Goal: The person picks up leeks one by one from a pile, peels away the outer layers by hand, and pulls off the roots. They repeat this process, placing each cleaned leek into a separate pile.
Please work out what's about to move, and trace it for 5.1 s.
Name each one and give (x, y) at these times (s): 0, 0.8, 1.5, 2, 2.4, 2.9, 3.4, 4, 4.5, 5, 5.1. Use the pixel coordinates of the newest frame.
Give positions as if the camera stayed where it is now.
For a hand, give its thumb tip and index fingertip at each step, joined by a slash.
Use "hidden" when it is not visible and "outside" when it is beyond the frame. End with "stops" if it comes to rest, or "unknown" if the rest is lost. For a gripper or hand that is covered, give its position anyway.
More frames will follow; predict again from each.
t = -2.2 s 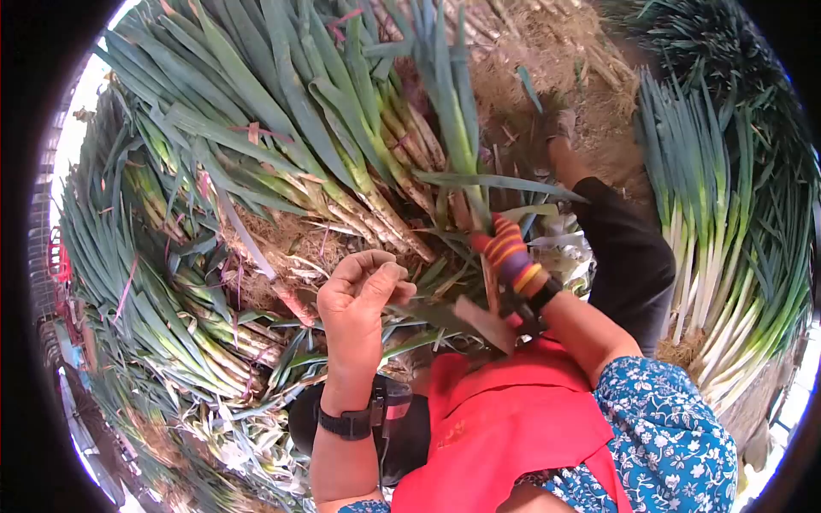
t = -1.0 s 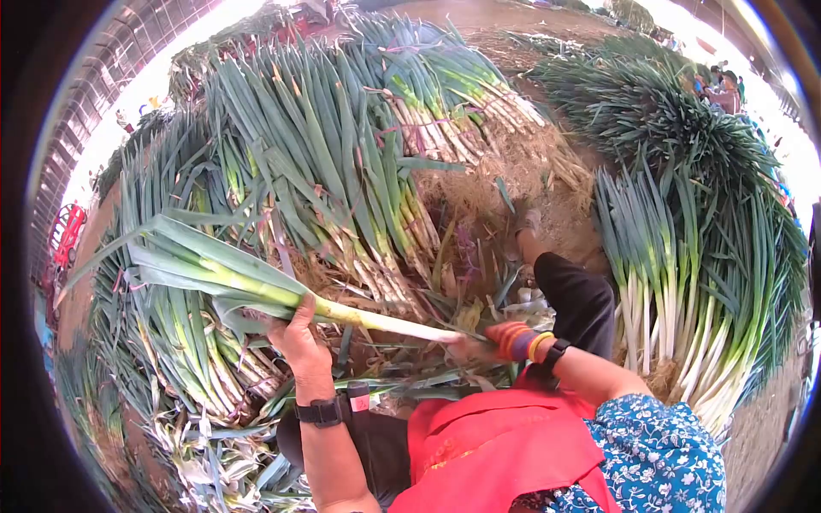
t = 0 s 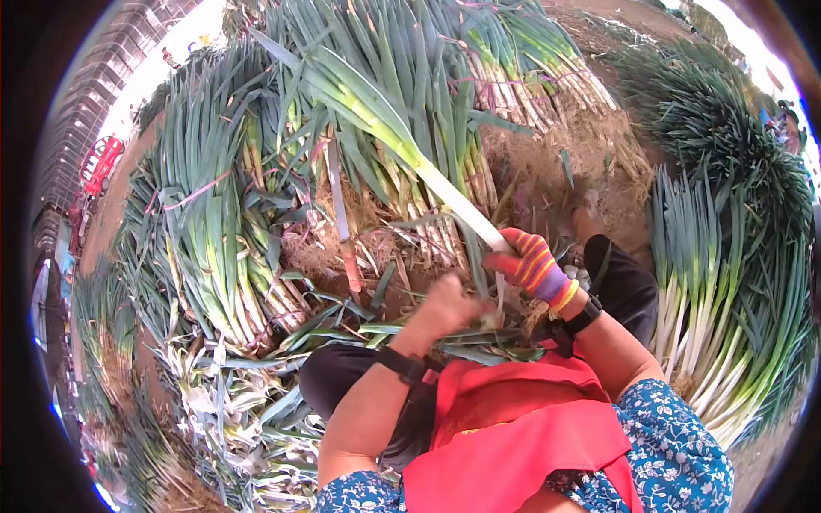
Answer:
slender leek: (418, 162) (393, 250) (366, 262) (301, 290) (315, 286) (308, 278) (326, 253) (350, 263) (367, 261) stops
left hand: (486, 296)/(475, 281) (407, 252)/(405, 233) (363, 252)/(359, 233) (273, 268)/(274, 268) (285, 266)/(288, 265) (289, 267)/(284, 263) (337, 245)/(331, 242) (359, 251)/(360, 250) (368, 252)/(367, 240) (346, 232)/(366, 237) (344, 231)/(365, 237)
right hand: (486, 263)/(487, 249) (453, 281)/(447, 284) (481, 294)/(492, 288) (549, 307)/(546, 281) (450, 298)/(443, 303) (522, 330)/(522, 321) (476, 298)/(472, 268) (469, 300)/(468, 298) (486, 279)/(472, 284) (457, 293)/(454, 290) (452, 301)/(447, 301)

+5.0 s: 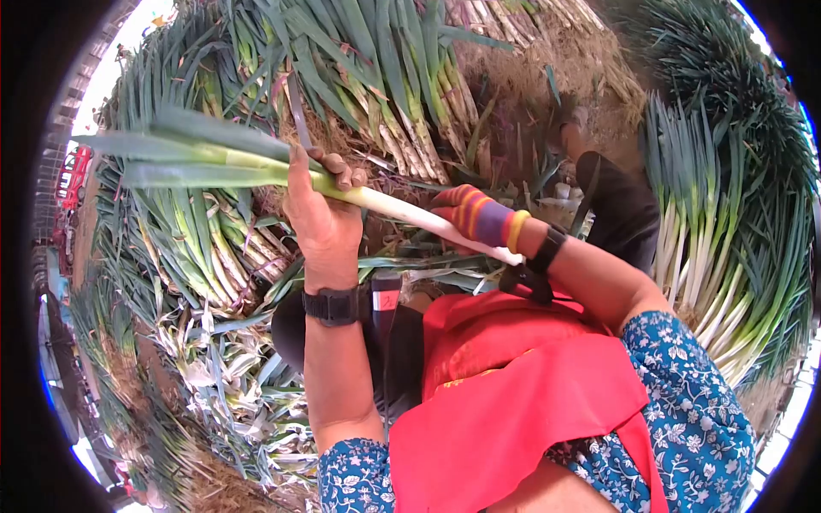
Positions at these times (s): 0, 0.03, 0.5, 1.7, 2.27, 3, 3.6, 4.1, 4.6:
slender leek: (321, 183) (322, 185) (313, 190) (306, 202) (301, 201) (311, 195) (425, 84) (668, 71) (744, 216)
left hand: (293, 149)/(318, 152) (290, 147)/(318, 152) (251, 156)/(288, 159) (252, 170)/(277, 173) (265, 167)/(280, 174) (279, 154)/(300, 167) (505, 183)/(491, 182) (543, 270)/(535, 271) (582, 178)/(572, 168)
right hand: (437, 210)/(434, 208) (432, 221)/(427, 221) (477, 240)/(470, 202) (474, 247)/(469, 213) (473, 235)/(478, 231) (472, 272)/(470, 243) (521, 136)/(479, 128) (661, 44)/(655, 52) (741, 199)/(746, 197)

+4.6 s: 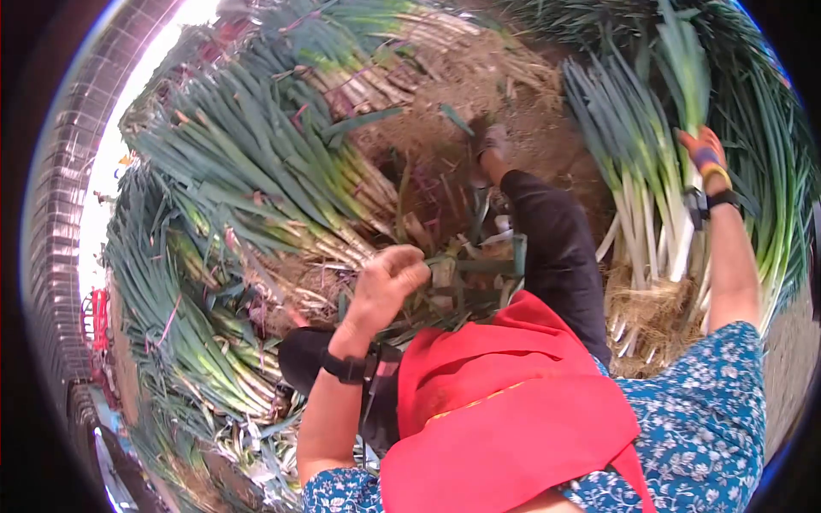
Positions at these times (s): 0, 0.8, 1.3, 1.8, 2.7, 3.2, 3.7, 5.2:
thick leek with broad leaves: hidden (287, 174) (321, 215) (276, 257) (285, 337) (275, 330) (273, 339) (264, 299)
left hand: (420, 268)/(417, 257) (288, 256)/(294, 256) (301, 246)/(297, 237) (303, 287)/(299, 274) (228, 340)/(220, 338) (239, 339)/(240, 321) (255, 332)/(241, 316) (264, 321)/(262, 303)
right hand: (682, 134)/(688, 127) (371, 234)/(379, 217) (355, 264)/(359, 248) (333, 296)/(338, 279) (370, 343)/(370, 318) (350, 349)/(347, 319) (272, 353)/(258, 332) (358, 328)/(356, 307)

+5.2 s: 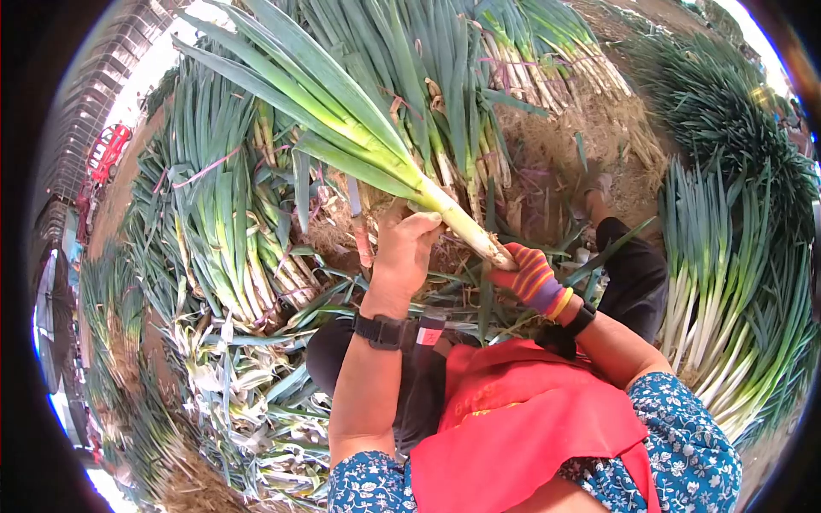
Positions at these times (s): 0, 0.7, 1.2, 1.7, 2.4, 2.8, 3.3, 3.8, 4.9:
thick leek with broad leaves: (423, 190) (375, 183) (395, 224) (391, 221) (387, 220) (372, 216) (390, 209) (382, 213) (377, 229)
left hand: (432, 211)/(435, 190) (475, 277)/(479, 265) (400, 219)/(400, 202) (401, 215)/(396, 197) (400, 214)/(396, 197) (383, 205)/(372, 194) (397, 194)/(401, 192) (394, 194)/(389, 189) (395, 229)/(384, 208)
right hand: (487, 275)/(491, 255) (475, 283)/(481, 249) (453, 266)/(458, 221) (440, 292)/(431, 269) (422, 280)/(422, 262) (450, 248)/(441, 217) (427, 224)/(427, 205) (447, 226)/(450, 204) (490, 250)/(481, 226)

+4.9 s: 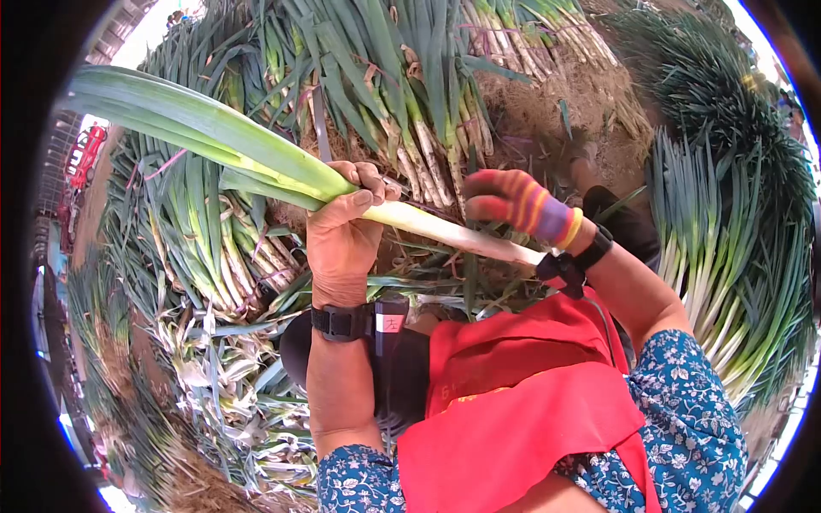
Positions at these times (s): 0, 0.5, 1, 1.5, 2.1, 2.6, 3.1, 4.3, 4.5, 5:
thick leek with broad leaves: (349, 199) (354, 206) (359, 206) (352, 212) (286, 222) (291, 234) (297, 263) (272, 290) (281, 269) (308, 243)
left hand: (369, 198)/(356, 175) (358, 206)/(351, 178) (360, 206)/(352, 175) (359, 216)/(355, 186) (285, 219)/(274, 197) (247, 210)/(252, 207) (278, 230)/(298, 249) (246, 264)/(262, 285) (264, 249)/(274, 253) (305, 220)/(320, 216)
right hand: (476, 218)/(466, 192) (438, 237)/(427, 229) (448, 247)/(437, 239) (441, 241)/(430, 240) (554, 277)/(557, 268) (524, 255)/(508, 228) (501, 213)/(496, 220) (553, 252)/(547, 246) (526, 285)/(524, 274) (406, 212)/(400, 177)

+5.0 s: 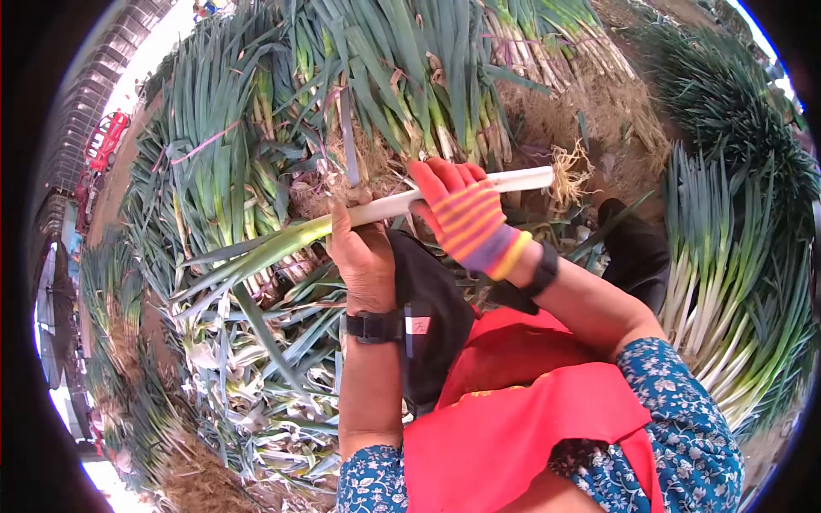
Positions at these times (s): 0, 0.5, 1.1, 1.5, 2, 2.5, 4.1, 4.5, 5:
thick leek with broad leaves: (331, 223) (314, 229) (329, 220) (352, 216) (350, 223) (361, 213) (630, 126) (737, 277) hidden
left hand: (329, 203)/(343, 202) (311, 201)/(327, 212) (349, 198)/(350, 200) (367, 197)/(359, 189) (368, 211)/(362, 197) (382, 203)/(377, 190) (675, 204)/(672, 184) (472, 99)/(476, 100) (444, 133)/(447, 134)
right hand: (422, 200)/(419, 167) (443, 170)/(458, 161) (510, 216)/(520, 213) (540, 202)/(542, 186) (453, 234)/(456, 231) (458, 246)/(457, 235) (655, 235)/(668, 239) (720, 288)/(734, 281) (463, 168)/(483, 157)

